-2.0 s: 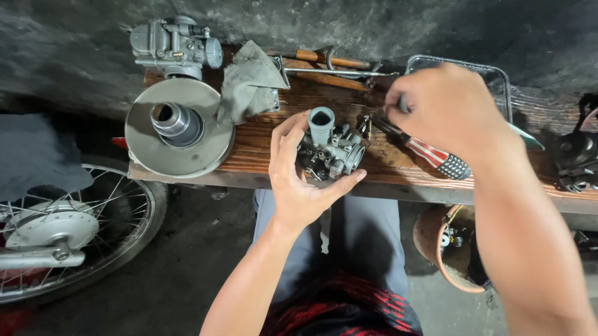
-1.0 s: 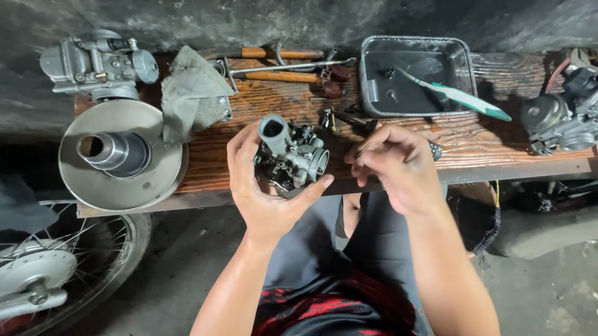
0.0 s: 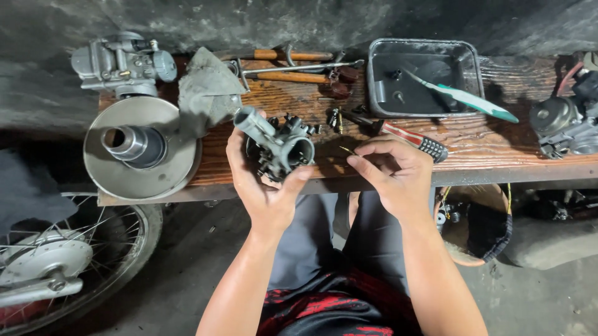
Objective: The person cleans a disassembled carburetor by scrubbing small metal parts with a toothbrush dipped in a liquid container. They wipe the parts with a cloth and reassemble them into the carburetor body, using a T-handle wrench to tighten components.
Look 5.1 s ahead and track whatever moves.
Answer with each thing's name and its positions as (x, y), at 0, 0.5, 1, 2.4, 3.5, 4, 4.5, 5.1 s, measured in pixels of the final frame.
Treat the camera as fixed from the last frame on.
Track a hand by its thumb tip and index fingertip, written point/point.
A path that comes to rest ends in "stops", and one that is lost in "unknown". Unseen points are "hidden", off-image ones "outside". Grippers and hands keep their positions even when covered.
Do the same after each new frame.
small grey carburetor body: (278, 147) (278, 129) (280, 133) (271, 130) (295, 105) (281, 101) stops
green and white toothbrush: (462, 97) (462, 97) (462, 97) (462, 97) (462, 97) (474, 88) (505, 33) (537, 56)
left hand: (307, 167)/(249, 121) (312, 146)/(250, 108) (316, 149)/(249, 109) (310, 148)/(240, 114) (319, 122)/(279, 79) (341, 125)/(347, 113) (322, 116)/(333, 133) (336, 112)/(351, 119)
right hand: (351, 159)/(359, 154) (354, 154)/(358, 145) (345, 148)/(345, 146) (422, 159)/(423, 159) (512, 95)/(526, 82) (475, 115)/(488, 91) (494, 16)/(492, 33) (515, 50)/(498, 65)

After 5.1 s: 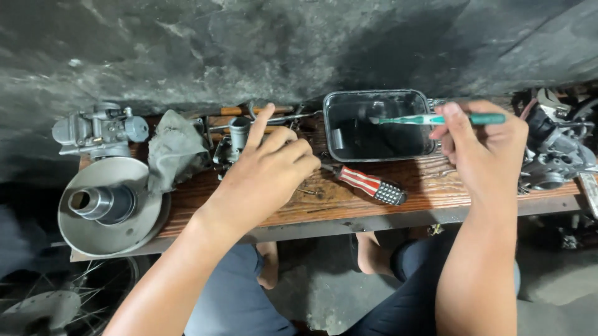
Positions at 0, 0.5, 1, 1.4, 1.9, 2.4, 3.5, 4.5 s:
green and white toothbrush: (437, 119) (452, 130) (452, 129) (442, 137) (448, 134) (455, 138) (444, 114) (443, 132)
brass jet tube: hidden (366, 139) (375, 121) (380, 115) (369, 124) (367, 137) (369, 133) (369, 129)
left hand: (291, 162)/(305, 168) (369, 144)/(370, 133) (372, 129)/(367, 134) (371, 130)/(363, 131) (363, 130)/(359, 127) (363, 140)/(367, 134) (369, 136)/(376, 121) (371, 140)/(355, 111)
right hand: (448, 102)/(438, 113) (480, 113)/(486, 146) (486, 119)/(481, 144) (478, 128)/(474, 150) (464, 118)/(463, 142) (501, 123)/(488, 144) (452, 93)/(462, 121) (482, 124)/(484, 141)

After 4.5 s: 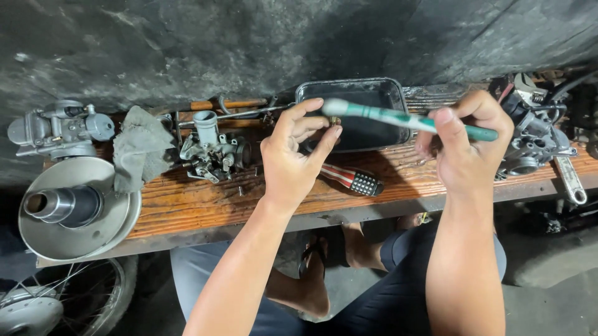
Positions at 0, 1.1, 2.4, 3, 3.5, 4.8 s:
brass jet tube: (335, 120) (334, 126) (336, 128) (340, 121) (347, 116) (335, 122)
left hand: (339, 132)/(319, 102) (341, 131)/(327, 139) (342, 131)/(326, 141) (340, 129)/(331, 139) (337, 126)/(335, 141) (339, 130)/(330, 114)
right hand: (446, 110)/(450, 127) (446, 104)/(451, 128) (442, 106)/(438, 124) (440, 94)/(442, 117) (450, 105)/(451, 121) (449, 103)/(443, 118)

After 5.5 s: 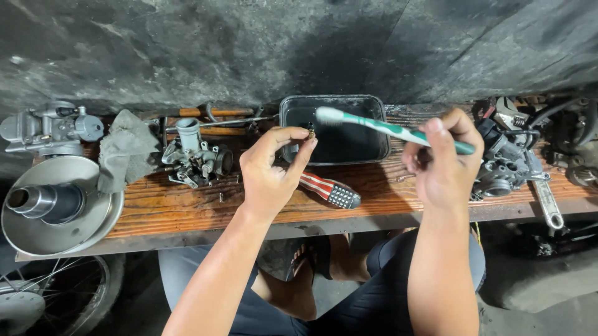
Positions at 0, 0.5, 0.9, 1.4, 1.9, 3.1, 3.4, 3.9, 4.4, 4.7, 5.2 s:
green and white toothbrush: (394, 131) (410, 125) (391, 146) (356, 168) (400, 202) stops
grey cloth rag: (126, 149) (126, 149) (126, 149) (126, 149) (126, 149) (121, 105) (322, 163) (319, 181) (317, 179) (294, 191) (288, 198)
brass jet tube: (311, 133) (315, 133) (317, 135) (319, 136) (304, 144) (291, 153) hidden hidden hidden hidden (349, 177)
left hand: (314, 141)/(305, 135) (313, 139)/(302, 121) (313, 140)/(310, 133) (312, 142)/(318, 142) (296, 147)/(290, 132) (100, 155)/(92, 136) (314, 181)/(302, 156) (318, 181)/(314, 165) (312, 179)/(310, 163) (278, 155)/(289, 216) (274, 169)/(284, 138)
right hand: (434, 119)/(428, 131) (441, 112)/(442, 138) (393, 145)/(411, 114) (341, 147)/(341, 134) (312, 147)/(313, 139) (304, 157)/(312, 151) (320, 169)/(330, 161) (326, 173)/(330, 170) (326, 169)/(334, 180) (315, 187)/(331, 190) (372, 156)/(357, 182)

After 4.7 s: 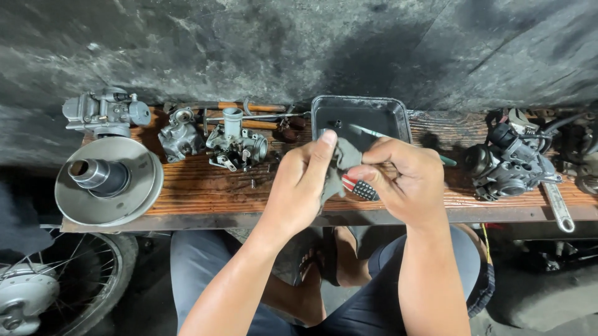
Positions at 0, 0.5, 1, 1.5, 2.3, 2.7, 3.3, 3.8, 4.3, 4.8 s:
grey cloth rag: (338, 166) (330, 175) (336, 170) (368, 152) (363, 170) (363, 175) (359, 175) (364, 168) (375, 171) (372, 170)
brass jet tube: hidden (386, 158) (355, 144) (351, 138) (350, 151) (352, 154) (355, 158) (337, 151) (346, 165) (345, 164)
left hand: (330, 131)/(333, 189) (323, 145)/(330, 121) (345, 147)/(348, 138) (342, 141)/(344, 130) (351, 156)/(349, 150) (353, 156)/(347, 154) (362, 161)/(357, 143) (341, 158)/(342, 138) (350, 170)/(351, 155) (351, 168)/(342, 153)
right hand: (353, 168)/(366, 172) (410, 138)/(391, 165) (330, 178)/(345, 137) (373, 145)/(375, 145) (370, 143)/(358, 140) (367, 144)/(360, 141) (371, 140)/(358, 141) (382, 139)/(371, 123) (349, 154)/(355, 146) (351, 151)/(348, 145)

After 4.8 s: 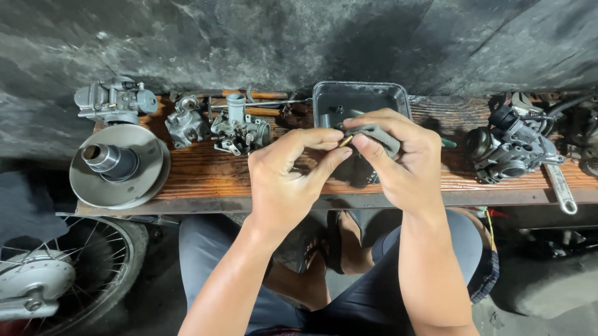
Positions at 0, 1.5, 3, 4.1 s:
grey cloth rag: (372, 147) (362, 142) (107, 136) (125, 161)
brass jet tube: (345, 142) hidden (249, 128) hidden
left hand: (351, 146)/(342, 131) (348, 136)/(349, 116) (132, 144)/(119, 123) (273, 149)/(217, 90)
right hand: (351, 130)/(348, 124) (356, 129)/(356, 130) (252, 106)/(259, 114) (336, 122)/(323, 119)

